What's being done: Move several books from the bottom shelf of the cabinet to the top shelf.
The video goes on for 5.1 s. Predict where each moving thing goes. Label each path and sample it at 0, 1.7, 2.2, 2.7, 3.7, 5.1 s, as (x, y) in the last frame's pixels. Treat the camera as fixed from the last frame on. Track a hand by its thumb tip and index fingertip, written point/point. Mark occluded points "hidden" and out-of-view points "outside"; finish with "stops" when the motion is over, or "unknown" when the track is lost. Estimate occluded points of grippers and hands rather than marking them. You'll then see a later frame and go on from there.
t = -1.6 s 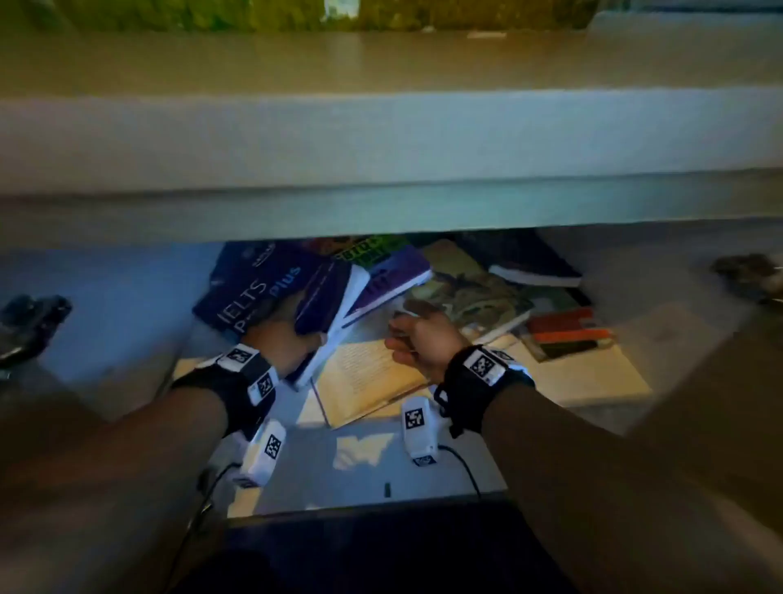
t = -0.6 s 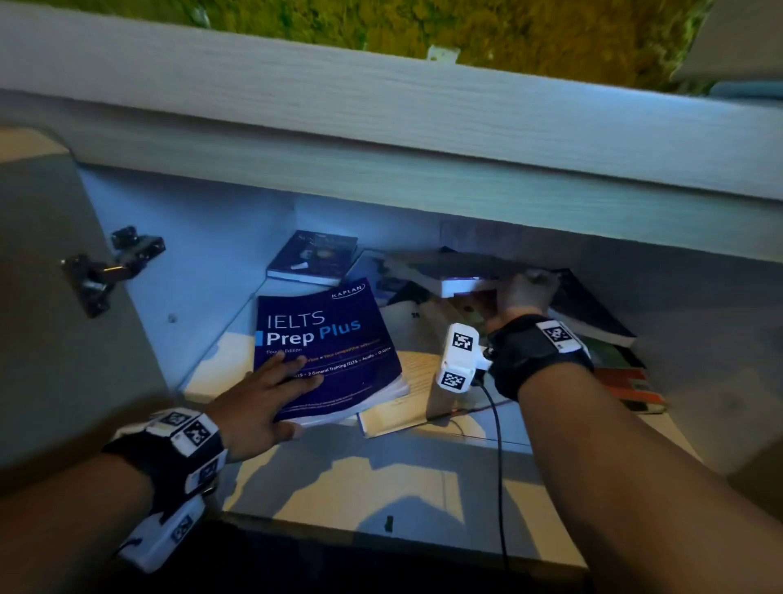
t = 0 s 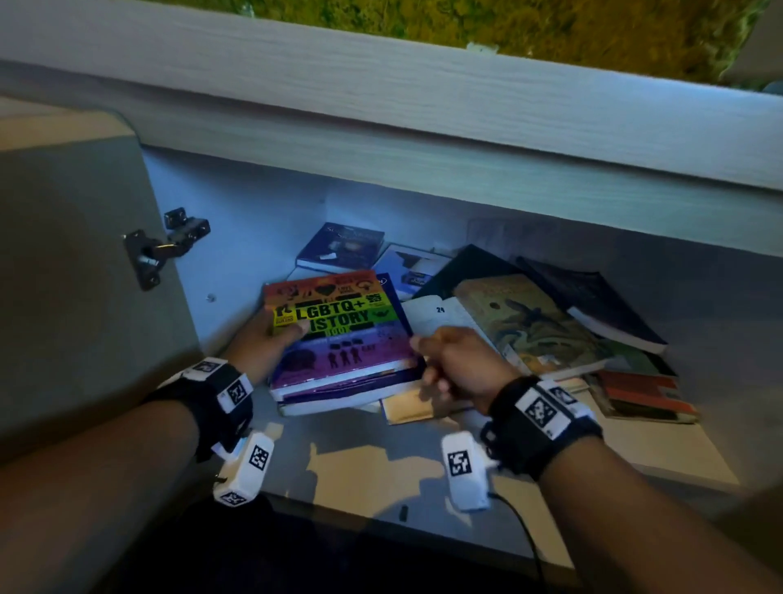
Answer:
purple IELTS Prep Plus book: (349, 394) hidden outside outside outside outside
rainbow LGBTQ+ History book: (336, 328) hidden outside outside outside outside
blue Christopher Reich hardcover: (431, 337) hidden hidden hidden (436, 354) (391, 364)
yellow Strange Angels book: (529, 325) (529, 325) (529, 325) (529, 325) (529, 325) (477, 342)

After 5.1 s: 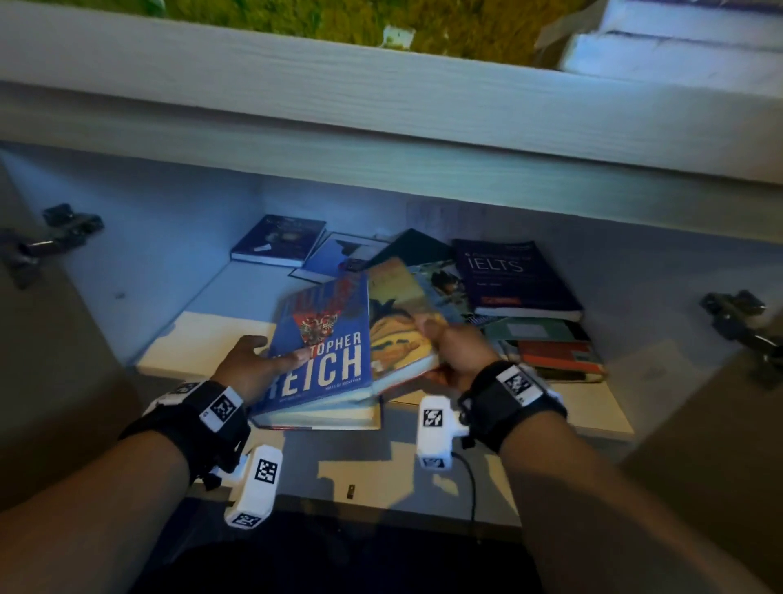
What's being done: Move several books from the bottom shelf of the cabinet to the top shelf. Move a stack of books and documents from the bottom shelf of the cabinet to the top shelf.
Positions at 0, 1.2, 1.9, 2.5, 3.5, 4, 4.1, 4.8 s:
blue Christopher Reich hardcover: (321, 349) (344, 525) outside (445, 94) (446, 28) stops
yellow Strange Angels book: (398, 321) (370, 313) outside outside (464, 3) stops
pale illustrated magazine: (443, 284) (443, 284) (443, 284) (443, 284) (443, 284) (436, 286) (434, 290) (415, 331)
dark green folder: (410, 249) (410, 249) (410, 249) (410, 249) (410, 249) (410, 249) (407, 251) (381, 268)
left hand: (314, 350)/(274, 344) (348, 260)/(349, 364) outside outside (416, 312)/(411, 312) (423, 297)/(425, 318) unknown
right hand: (414, 320)/(415, 344) (487, 364)/(473, 422) outside outside/(516, 26) (481, 334)/(493, 328) (482, 317)/(476, 317) (485, 313)/(479, 315) (462, 363)/(461, 322)

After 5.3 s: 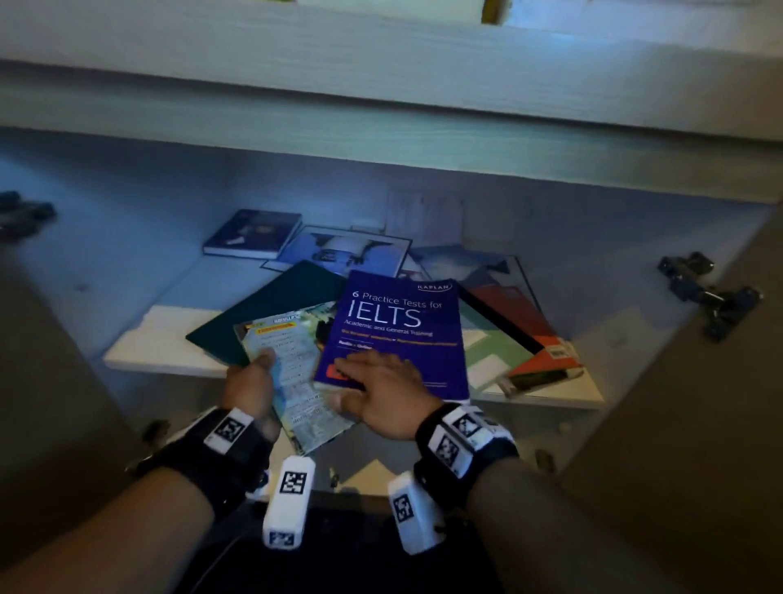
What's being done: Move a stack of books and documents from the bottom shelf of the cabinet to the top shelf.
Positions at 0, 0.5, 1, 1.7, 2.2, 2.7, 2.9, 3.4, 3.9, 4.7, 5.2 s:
purple 6 Practice Tests for IELTS book: (398, 333) (366, 357) (362, 360) (354, 353) (293, 370) (224, 336) hidden outside (189, 27) (199, 41) (199, 41)
pale illustrated magazine: (297, 374) (315, 428) (314, 432) (361, 428) (291, 456) (193, 521) hidden outside (152, 86) (138, 21) (138, 21)
dark green folder: (259, 312) (257, 335) (287, 319) (272, 322) hidden hidden hidden hidden hidden hidden hidden
green Frida Kahlo notebook: (492, 343) (492, 343) (492, 343) (492, 343) (492, 343) (492, 343) (492, 343) (492, 343) (492, 343) (492, 343) (467, 362)
left hand: (268, 345)/(271, 360) (278, 396)/(281, 404) (288, 332)/(271, 358) (315, 358)/(305, 365) (247, 367)/(244, 387) (120, 298)/(124, 360) unknown
right hand: (336, 397)/(334, 365) (407, 379)/(431, 378) (381, 391)/(372, 397) (392, 347)/(393, 351) (340, 376)/(363, 369) (334, 344)/(304, 324) unknown

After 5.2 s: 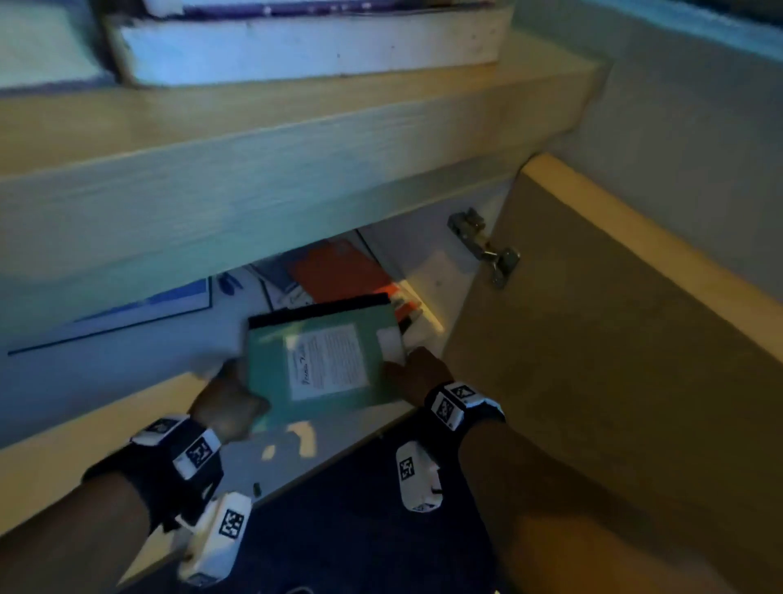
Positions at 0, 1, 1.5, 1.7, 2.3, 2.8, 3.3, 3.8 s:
green Frida Kahlo notebook: (324, 359) (328, 305) (312, 243) (305, 252) (305, 284) (322, 367) outside hidden
orange vegetable-cover book: (349, 276) (349, 276) (349, 276) (349, 276) (333, 342) (320, 469) outside hidden
blue mountain-cover book: (279, 269) (279, 269) (279, 269) (279, 269) (265, 242) (272, 292) (186, 459) hidden
thin white and blue book with black edging: (334, 218) (334, 218) (329, 222) (327, 223) (321, 228) (356, 295) (424, 373) hidden
left hand: (263, 408)/(260, 378) (304, 298)/(269, 284) unknown
right hand: (382, 362)/(409, 362) (353, 297)/(373, 276) (340, 241)/(342, 235) (333, 260)/(347, 244) (335, 288)/(368, 270) (350, 374)/(372, 387) outside unknown

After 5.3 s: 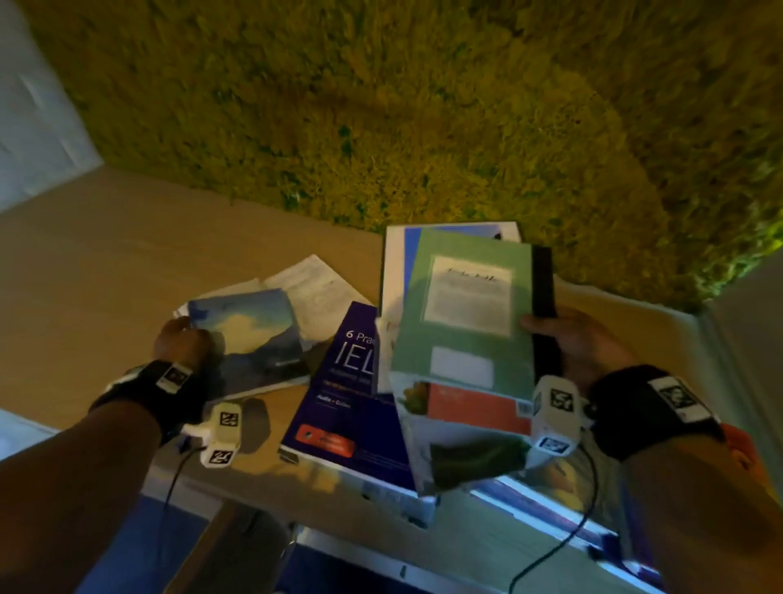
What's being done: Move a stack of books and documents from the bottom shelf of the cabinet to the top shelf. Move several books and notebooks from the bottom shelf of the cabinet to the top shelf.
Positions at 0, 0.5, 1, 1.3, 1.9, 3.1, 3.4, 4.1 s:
green Frida Kahlo notebook: (471, 312) (353, 315) (324, 298) (300, 310) (300, 310) hidden hidden hidden
orange vegetable-cover book: (465, 410) (323, 396) (231, 417) (202, 415) (202, 415) hidden hidden hidden
blue mountain-cover book: (247, 340) (204, 207) (244, 340) (234, 340) (222, 391) hidden hidden hidden
thin white and blue book with black edging: (422, 251) (331, 254) (294, 278) (276, 279) (276, 279) hidden hidden hidden
left hand: (207, 335)/(204, 324) (139, 198)/(144, 153) (228, 347)/(220, 325) (203, 357)/(205, 339) outside (384, 426)/(379, 396) (392, 432)/(380, 399) (383, 429)/(373, 382)
right hand: (509, 318)/(502, 314) (374, 317)/(367, 306) (288, 320)/(281, 335) (265, 345)/(272, 361) outside (438, 467)/(451, 467) (440, 468)/(459, 450) (451, 462)/(472, 444)

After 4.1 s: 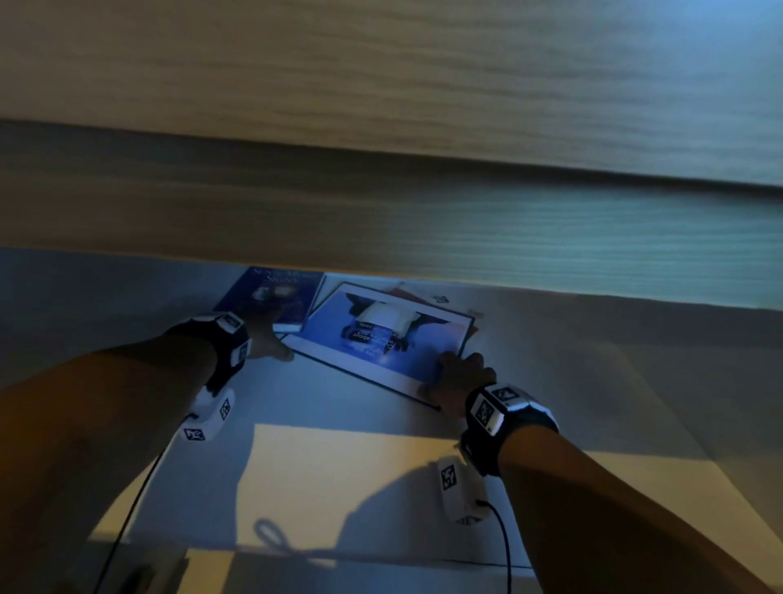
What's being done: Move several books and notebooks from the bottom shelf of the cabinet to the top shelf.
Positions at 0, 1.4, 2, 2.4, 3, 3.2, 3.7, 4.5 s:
blue Sun & Moon Signs book: (272, 298) (319, 400) (325, 387) (341, 436) (349, 426) (350, 430) (332, 424) (332, 424)
thin blue picture book with black border: (382, 339) (467, 353) (443, 452) (436, 465) (461, 460) stops
red notebook: (428, 300) (428, 300) (428, 300) (428, 300) (392, 328) (427, 349) (476, 393) (451, 345)
left hand: (299, 357)/(278, 301) (308, 475)/(324, 389) (316, 407)/(301, 373) (340, 531)/(341, 445) (351, 515)/(340, 415) (349, 519)/(342, 417) (403, 466)/(381, 404) (430, 348)/(420, 325)
right hand: (420, 387)/(446, 360) (546, 335)/(559, 336) (441, 448)/(429, 440) (401, 488)/(419, 529) (410, 360)/(420, 331) (442, 371)/(470, 335) (491, 396)/(529, 388) (477, 358)/(466, 362)

